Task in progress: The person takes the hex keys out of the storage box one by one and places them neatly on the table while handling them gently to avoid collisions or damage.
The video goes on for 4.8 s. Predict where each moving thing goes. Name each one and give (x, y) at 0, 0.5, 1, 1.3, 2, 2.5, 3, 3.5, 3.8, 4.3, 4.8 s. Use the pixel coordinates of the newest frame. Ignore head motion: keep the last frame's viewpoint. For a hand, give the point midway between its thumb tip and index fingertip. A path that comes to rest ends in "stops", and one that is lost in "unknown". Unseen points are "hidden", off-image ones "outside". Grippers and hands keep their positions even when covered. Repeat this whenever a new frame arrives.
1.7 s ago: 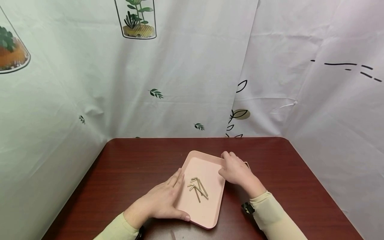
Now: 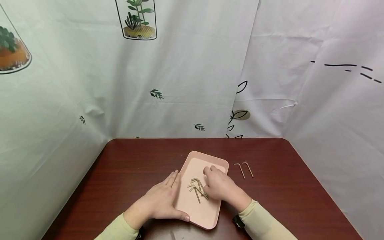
right hand: (205, 183) (203, 189) (203, 190) (204, 191) (202, 190) (199, 189) (199, 188) (200, 188) (200, 188) (202, 186) (203, 183)

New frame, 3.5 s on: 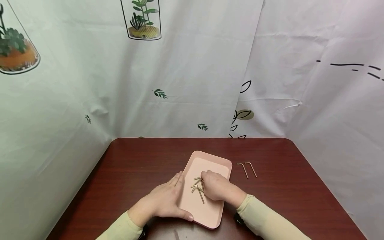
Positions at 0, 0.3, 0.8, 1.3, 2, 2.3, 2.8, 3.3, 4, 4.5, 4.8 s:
gold hex key: (202, 183) (203, 183) (203, 183) (204, 182) (204, 182) (203, 182) (207, 173) (211, 169) (217, 168) (226, 166) (230, 164)
right hand: (203, 187) (203, 187) (205, 185) (206, 183) (206, 183) (206, 183) (206, 177) (210, 175) (216, 172) (223, 169) (226, 167)

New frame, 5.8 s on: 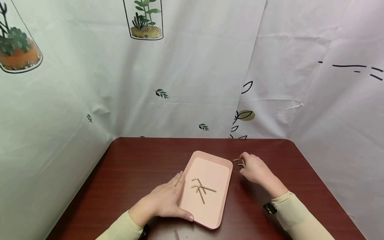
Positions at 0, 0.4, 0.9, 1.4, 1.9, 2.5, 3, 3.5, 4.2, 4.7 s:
gold hex key: (243, 162) (248, 161) (253, 162) (258, 164) (261, 164) (260, 164) (261, 164) (261, 164) stops
right hand: (242, 166) (246, 165) (252, 165) (257, 167) (260, 168) (261, 168) (262, 168) (262, 168) (261, 167) (250, 160)

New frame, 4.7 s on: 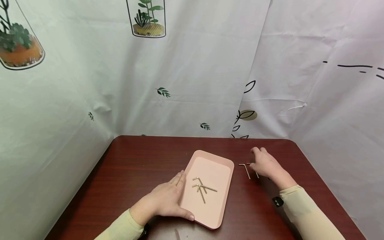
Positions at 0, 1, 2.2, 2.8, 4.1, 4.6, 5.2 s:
right hand: (252, 160) (228, 160) (212, 173) (207, 181) (203, 188) (202, 189) (205, 185)

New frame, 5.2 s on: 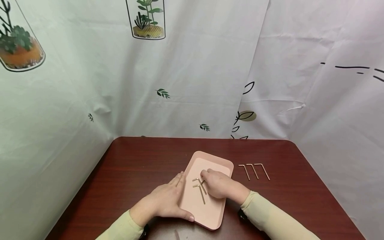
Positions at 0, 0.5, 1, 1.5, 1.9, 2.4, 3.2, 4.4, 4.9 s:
gold hex key: (203, 183) (205, 181) (206, 180) (206, 180) (206, 180) (207, 179) (209, 173) (225, 166) (233, 165)
right hand: (205, 185) (206, 184) (207, 184) (208, 184) (208, 185) (209, 185) (210, 180) (223, 171) (228, 167)

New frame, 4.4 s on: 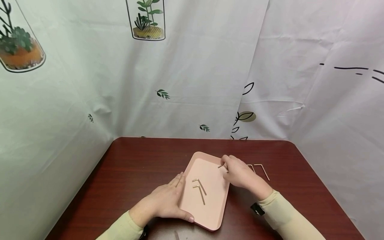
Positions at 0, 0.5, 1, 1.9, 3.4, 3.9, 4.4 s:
gold hex key: (225, 167) (232, 166) (238, 166) (246, 164) (262, 164) (267, 164) (271, 165)
right hand: (223, 171) (228, 168) (235, 169) (243, 167) (260, 166) (265, 166) (270, 167)

